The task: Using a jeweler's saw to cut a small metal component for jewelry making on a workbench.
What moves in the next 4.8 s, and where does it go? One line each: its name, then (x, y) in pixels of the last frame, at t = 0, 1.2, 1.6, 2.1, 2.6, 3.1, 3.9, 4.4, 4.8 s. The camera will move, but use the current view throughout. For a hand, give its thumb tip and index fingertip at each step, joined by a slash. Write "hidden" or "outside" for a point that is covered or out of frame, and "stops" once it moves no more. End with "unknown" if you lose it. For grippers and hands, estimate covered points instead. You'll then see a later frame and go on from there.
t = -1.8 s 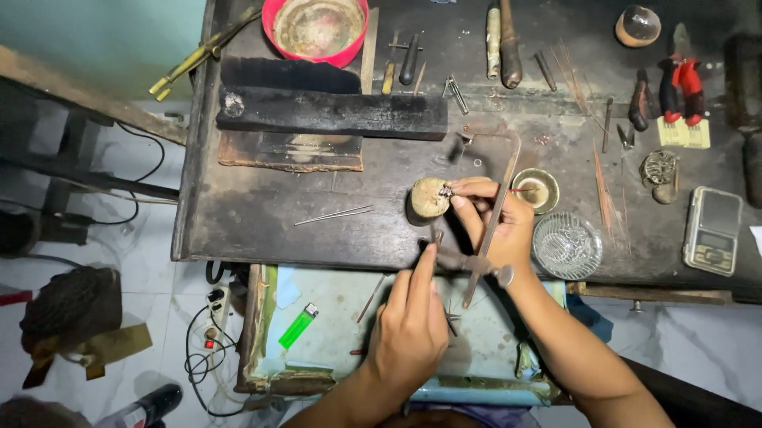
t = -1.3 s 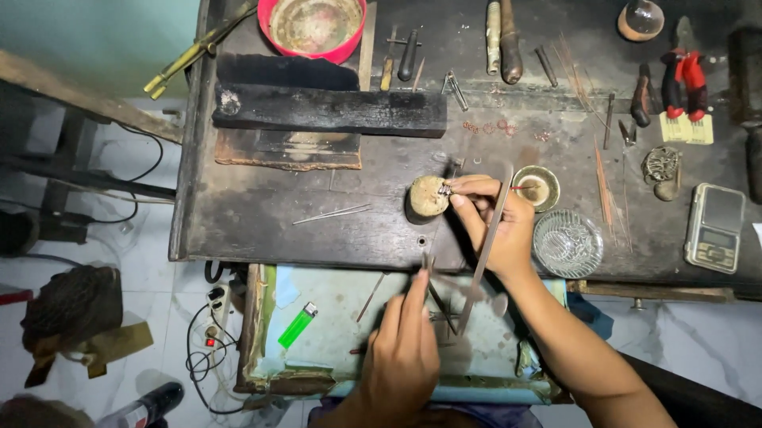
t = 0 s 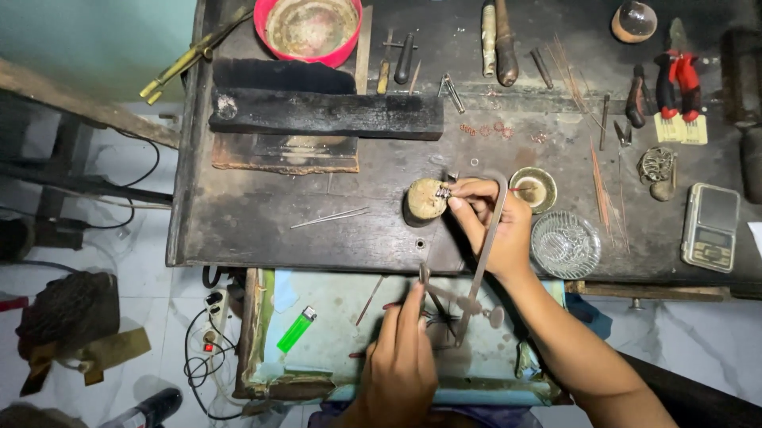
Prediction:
jeweler's saw: (476, 279) (481, 263) (482, 262) (478, 277) (476, 286) (479, 270) (469, 281) (455, 279) (411, 253)
left hand: (420, 322)/(421, 323) (423, 298)/(427, 262) (427, 298)/(425, 261) (421, 316)/(420, 278) (418, 325)/(419, 286) (425, 307)/(423, 268) (419, 318)/(420, 280) (414, 315)/(417, 276) (415, 315)/(420, 287)

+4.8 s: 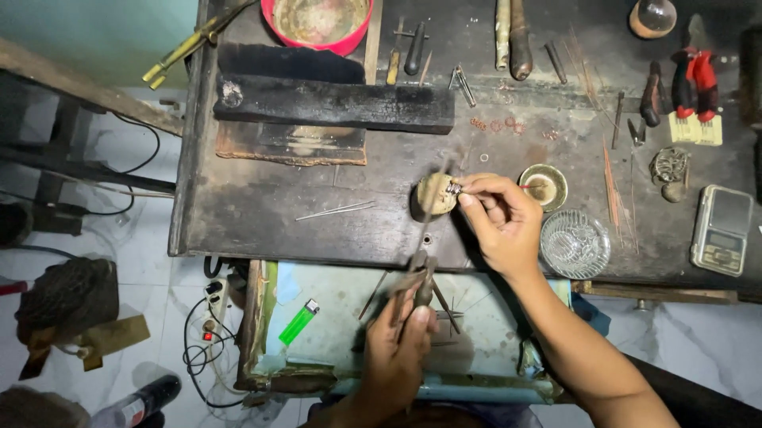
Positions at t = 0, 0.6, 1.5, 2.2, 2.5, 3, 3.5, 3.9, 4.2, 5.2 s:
jeweler's saw: (419, 247) (389, 243) (386, 239) (383, 250) (354, 255) (371, 252) stops
small metal jewelry component: (454, 188) (454, 186) (453, 185) (453, 187) (454, 188) (485, 205) (500, 228) (506, 235) stops
left hand: (422, 310)/(428, 282) (420, 303)/(422, 271) (418, 299)/(428, 270) (417, 308)/(426, 278) (392, 312)/(403, 280) (401, 301)/(407, 273) stops
right hand: (464, 195)/(467, 193) (464, 195)/(466, 193) (463, 194)/(465, 192) (463, 195)/(465, 193) (465, 195)/(468, 193) (501, 215)/(518, 208) (506, 244)/(534, 234) (504, 249)/(546, 241) (499, 250)/(555, 253) (531, 245)/(523, 239)

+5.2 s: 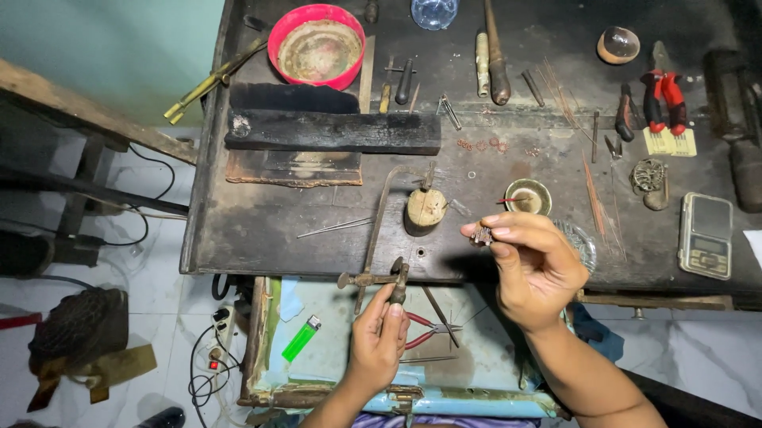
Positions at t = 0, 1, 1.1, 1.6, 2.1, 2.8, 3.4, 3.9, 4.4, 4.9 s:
jeweler's saw: (369, 264) (369, 266) (369, 266) (369, 266) (365, 261) (408, 245) (413, 245) (417, 248) (416, 247) (404, 249)
small metal jewelry component: (481, 235) (476, 226) (474, 224) (467, 190) (453, 191) (462, 193) (459, 191) (457, 193) (455, 191) (462, 190)
left hand: (398, 311)/(400, 282) (398, 310)/(404, 285) (398, 310)/(402, 285) (398, 311)/(401, 284) (396, 308)/(394, 281) (414, 288)/(404, 256) (412, 293)/(407, 262) (410, 294)/(410, 262) (409, 294)/(409, 262) (404, 290)/(396, 264)
right hand: (502, 242)/(497, 238) (492, 225)/(487, 223) (490, 223)/(486, 218) (474, 200)/(476, 188) (461, 195)/(457, 186) (465, 199)/(463, 190) stops

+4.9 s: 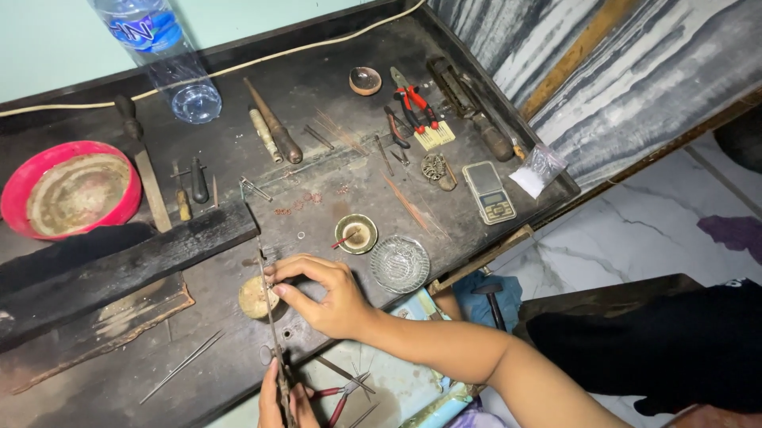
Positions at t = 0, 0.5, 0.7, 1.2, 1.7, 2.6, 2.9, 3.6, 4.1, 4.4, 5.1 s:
jeweler's saw: (275, 342) (275, 340) (275, 340) (277, 339) (287, 343) (290, 357) (301, 353) (301, 321) stops
left hand: (294, 383)/(273, 362) (294, 385)/(274, 361) (294, 385)/(275, 361) (291, 388)/(275, 359) (287, 399)/(268, 365) (281, 405)/(263, 371) (280, 404)/(264, 372) (280, 382)/(261, 349) stops

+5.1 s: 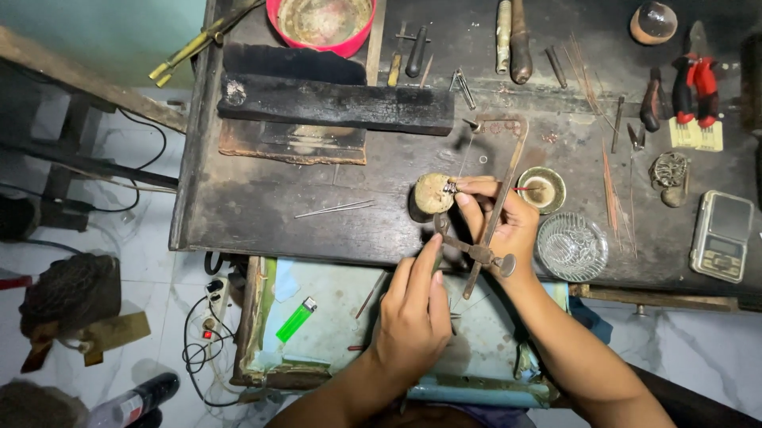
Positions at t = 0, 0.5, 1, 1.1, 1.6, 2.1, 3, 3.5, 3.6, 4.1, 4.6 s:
jeweler's saw: (487, 237) (479, 251) (479, 273) (480, 278) (491, 251) (489, 253) (478, 283) (483, 275) (488, 255) (484, 266) (479, 282)
left hand: (435, 275)/(437, 238) (432, 289)/(432, 250) (425, 309)/(430, 271) (424, 314)/(429, 278) (434, 286)/(434, 249) (435, 289)/(434, 252) (422, 317)/(425, 280) (425, 311)/(427, 274) (433, 289)/(432, 252) (427, 306)/(428, 267) (423, 319)/(425, 288)

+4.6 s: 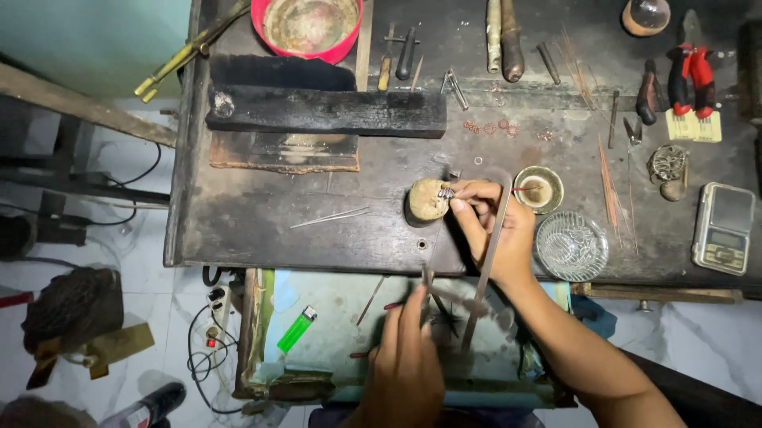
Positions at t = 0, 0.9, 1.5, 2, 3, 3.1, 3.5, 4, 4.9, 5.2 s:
jeweler's saw: (480, 288) (463, 283) (390, 248) (384, 245) (381, 244) (382, 244) (378, 257) (380, 254) (357, 261) (372, 260)
small metal jewelry component: (445, 193) (447, 192) (447, 193) (445, 192) (445, 193) (446, 192) (445, 195) (444, 193) (453, 190) (490, 205)
left hand: (424, 328)/(425, 296) (420, 322)/(421, 283) (418, 310)/(421, 276) (416, 302)/(430, 278) (417, 307)/(426, 273) (417, 306)/(426, 272) (414, 319)/(421, 288) (415, 316)/(420, 282) (389, 307)/(398, 277) (399, 308)/(403, 277)
right hand: (456, 201)/(458, 199) (456, 201)/(460, 198) (457, 202)/(460, 199) (457, 201)/(459, 199) (457, 202)/(457, 200) (457, 201)/(457, 199) (455, 204)/(458, 201) (455, 203)/(457, 200) (464, 199)/(469, 198) (498, 219)/(518, 215)

